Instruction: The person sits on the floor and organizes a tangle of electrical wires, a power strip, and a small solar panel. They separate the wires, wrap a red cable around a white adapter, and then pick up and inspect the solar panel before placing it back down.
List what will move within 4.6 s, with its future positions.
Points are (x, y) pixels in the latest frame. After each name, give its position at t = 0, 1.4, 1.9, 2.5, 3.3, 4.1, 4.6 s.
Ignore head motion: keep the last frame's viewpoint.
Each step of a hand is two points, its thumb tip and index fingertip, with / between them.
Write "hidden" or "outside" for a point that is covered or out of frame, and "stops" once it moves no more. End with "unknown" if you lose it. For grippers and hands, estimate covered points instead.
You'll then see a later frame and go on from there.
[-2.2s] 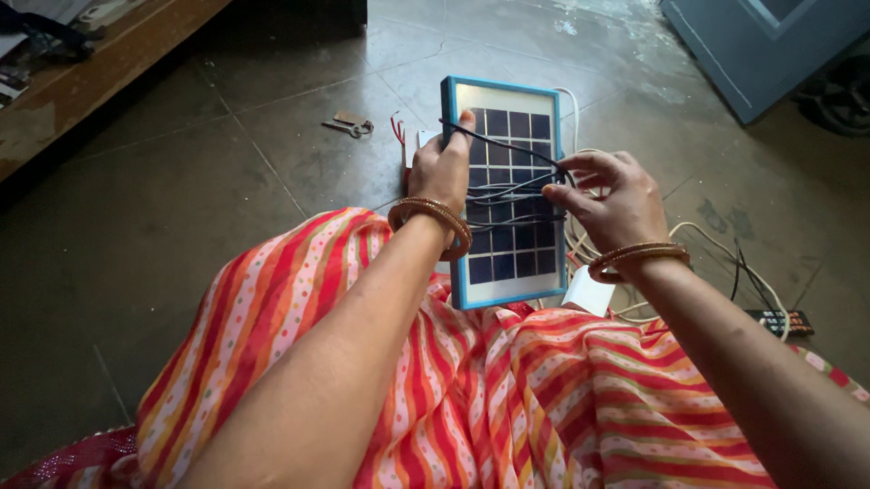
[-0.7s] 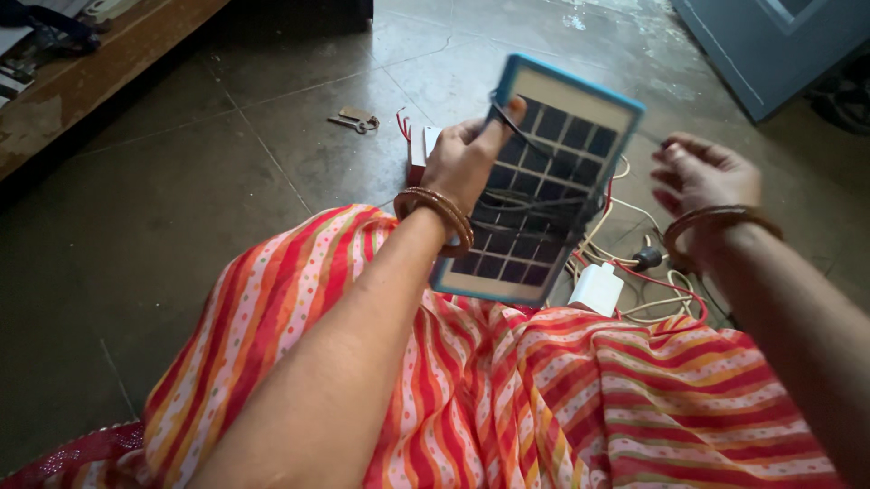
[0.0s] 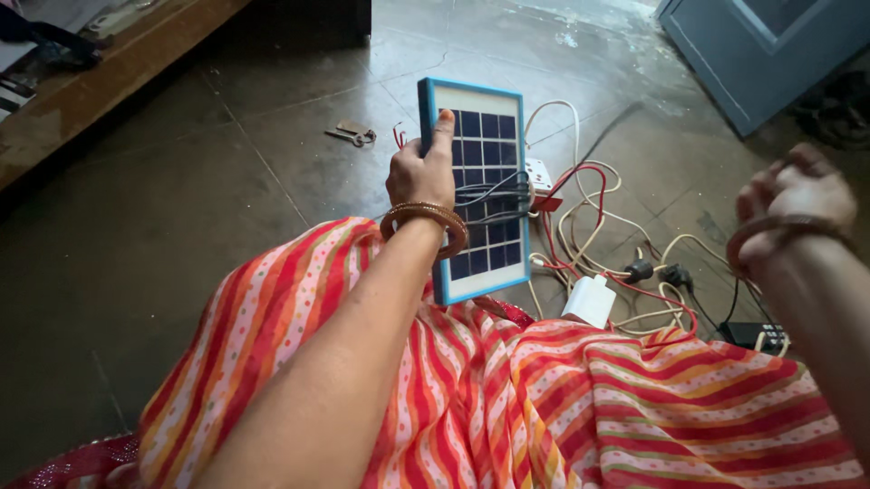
small blue-framed solar panel: (476, 190) (620, 117) (543, 116) (475, 64) (459, 74) (497, 111) (510, 95)
black solar panel cable: (492, 198) (621, 144) (557, 151) (494, 88) (491, 103) (511, 110) (523, 101)
left hand: (449, 110)/(447, 159) (529, 169)/(519, 170) (531, 156)/(528, 128) (479, 104)/(465, 100) (464, 86)/(455, 93) (372, 77)/(394, 92) (406, 77)/(445, 84)
right hand: (790, 140)/(791, 137) (631, 139)/(646, 115) (577, 157)/(590, 123) (474, 185)/(492, 140) (494, 155)/(496, 183) (599, 211)/(624, 177) (516, 234)/(539, 193)

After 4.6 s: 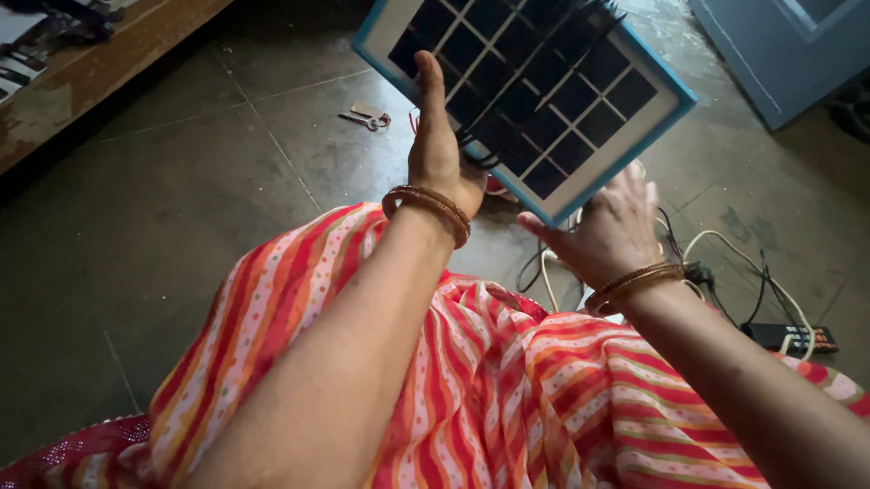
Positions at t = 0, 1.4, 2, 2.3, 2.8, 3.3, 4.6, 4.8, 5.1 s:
small blue-framed solar panel: (523, 82) (600, 122) (627, 118) (636, 126) (640, 105) (633, 96) (490, 75) (507, 83) (537, 61)
black solar panel cable: (537, 88) (603, 108) (616, 91) (616, 100) (623, 86) (623, 78) (659, 42) (520, 84) (530, 61)
left hand: (415, 60)/(455, 70) (487, 66)/(539, 93) (511, 72)/(527, 98) (534, 99)/(494, 148) (532, 82)/(534, 127) (515, 102)/(547, 119) (392, 44)/(407, 77) (388, 55)/(424, 86) (434, 54)/(471, 52)
right hand: (526, 227)/(551, 186) (544, 210)/(567, 170) (563, 190)/(577, 164) (581, 163)/(593, 147) (578, 142)/(585, 133) (567, 138)/(569, 136) outside/(799, 120) (778, 136)/(755, 169) (559, 244)/(601, 163)

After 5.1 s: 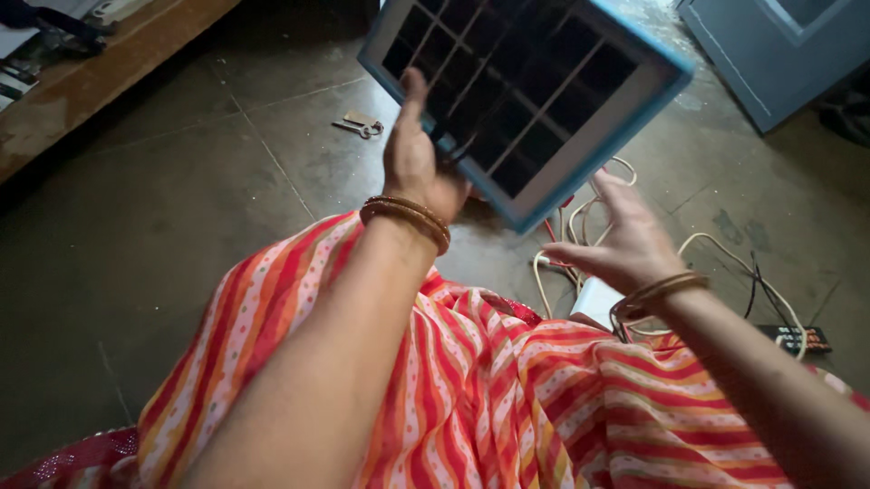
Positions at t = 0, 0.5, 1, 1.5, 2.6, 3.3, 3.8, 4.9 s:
small blue-framed solar panel: (517, 75) (502, 83) (505, 90) (459, 82) (512, 104) (447, 98) (499, 105) (553, 119)
black solar panel cable: (510, 75) (525, 87) (524, 87) (502, 128) (524, 109) (479, 143) (586, 66) (538, 139)
left hand: (415, 70)/(454, 67) (481, 77)/(493, 77) (457, 68)/(490, 63) (453, 80)/(455, 78) (445, 75)/(477, 73) (397, 65)/(437, 63) (371, 66)/(409, 85) (500, 109)/(502, 111)
right hand: (547, 253)/(587, 173) (471, 215)/(473, 163) (521, 175)/(549, 152) (491, 202)/(490, 213) (490, 247)/(502, 195) (474, 230)/(504, 262) (760, 104)/(726, 137) (551, 168)/(547, 181)

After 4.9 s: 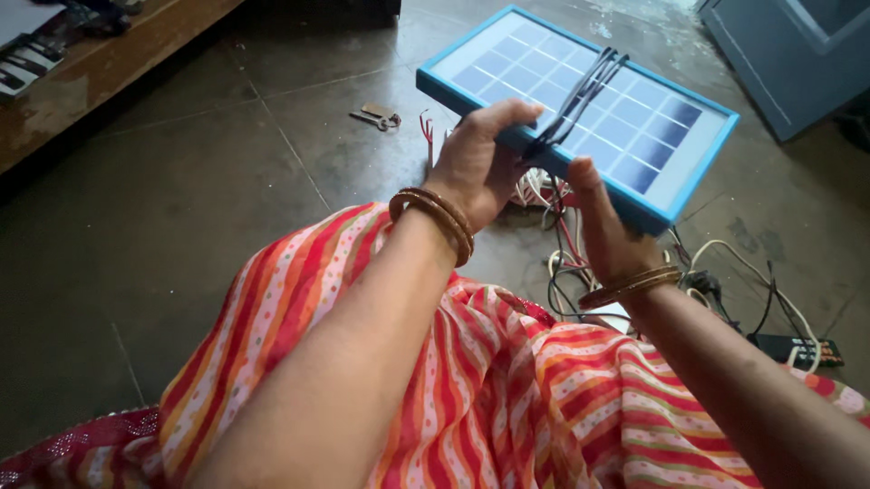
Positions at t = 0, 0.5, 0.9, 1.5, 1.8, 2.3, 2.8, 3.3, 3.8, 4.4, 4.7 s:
small blue-framed solar panel: (582, 115) (513, 84) (555, 129) (549, 106) (557, 103) (641, 119) (833, 105) outside (869, 273) (827, 269) (779, 225)
black solar panel cable: (564, 136) (537, 150) (676, 261) (569, 265) (562, 268) (576, 257) (656, 253) (719, 290) (708, 332) stops
left hand: (529, 103)/(529, 105) (509, 103)/(515, 106) (451, 62)/(472, 81) (435, 68)/(490, 67) (457, 68)/(512, 71) (538, 55)/(596, 77) outside/(755, 38) outside/(869, 88) outside/(845, 236) (833, 255)/(805, 262) (778, 237)/(754, 237)
right hand: (576, 166)/(569, 179) (618, 156)/(563, 189) (764, 134)/(732, 155) (612, 185)/(744, 140) (605, 211)/(643, 168) (628, 275)/(619, 233) (726, 259)/(753, 190) (781, 228)/(802, 165) (777, 296)/(797, 235) (741, 311)/(737, 267) (744, 311)/(706, 274)

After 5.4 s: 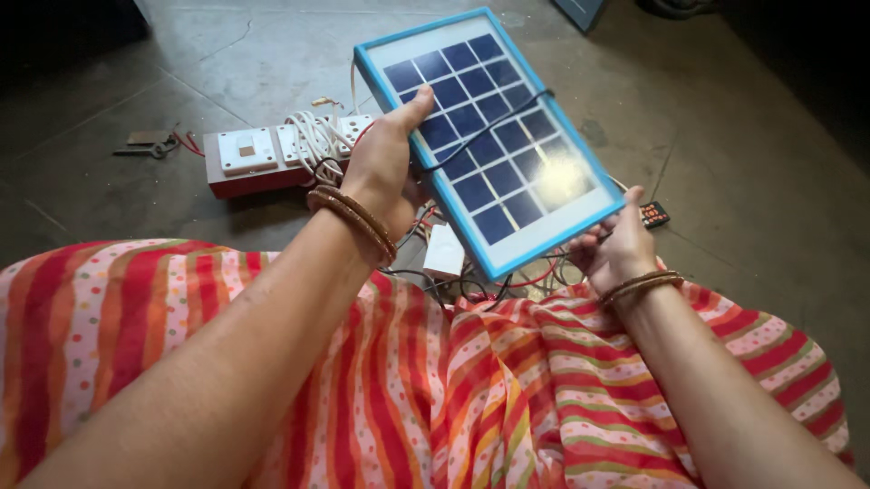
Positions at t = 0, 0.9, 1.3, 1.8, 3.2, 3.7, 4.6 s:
small blue-framed solar panel: (489, 139) (486, 103) (454, 89) (431, 101) (380, 47) (407, 55) (386, 44)
black solar panel cable: (503, 278) (493, 168) (447, 155) (432, 204) (420, 242) (435, 228) (447, 240)
left hand: (426, 89)/(446, 101) (437, 97)/(458, 110) (407, 80)/(446, 93) (374, 64)/(418, 112) (356, 57)/(368, 66) (351, 49)/(366, 67) (318, 34)/(357, 43)
right hand: (643, 184)/(602, 217) (430, 244)/(455, 197) (410, 222)/(423, 197) (452, 205)/(439, 214) (389, 206)/(382, 142) (418, 136)/(444, 84) (413, 117)/(420, 147)

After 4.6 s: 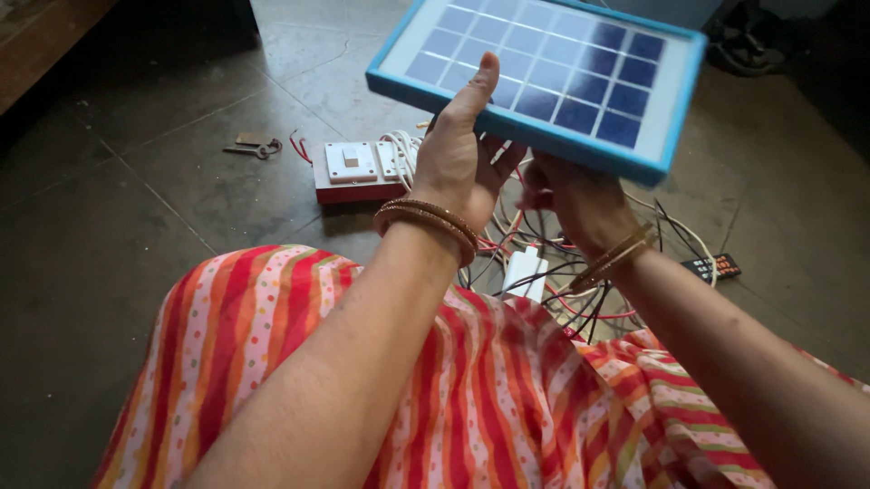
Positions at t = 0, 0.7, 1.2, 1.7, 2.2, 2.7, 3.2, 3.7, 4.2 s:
small blue-framed solar panel: (538, 75) (496, 41) (518, 56) (509, 103) (532, 129) (526, 119) (545, 93) (525, 84) (530, 82)
black solar panel cable: (551, 265) (551, 252) (554, 255) (604, 255) (591, 295) (586, 290) (576, 275) (581, 268) (610, 278)
left hand: (484, 61)/(502, 69) (458, 61)/(470, 57) (393, 32)/(451, 37) (427, 37)/(441, 49) (479, 49)/(484, 64) (436, 38)/(435, 75) (482, 65)/(463, 126) (450, 48)/(461, 141) (456, 35)/(453, 117)
right hand: (537, 143)/(534, 171) (515, 173)/(507, 138) (526, 184)/(527, 195) (675, 70)/(615, 92) (584, 125)/(573, 129) (582, 120)/(567, 152) (597, 81)/(582, 106) (579, 112)/(594, 170) (577, 169)/(587, 194)

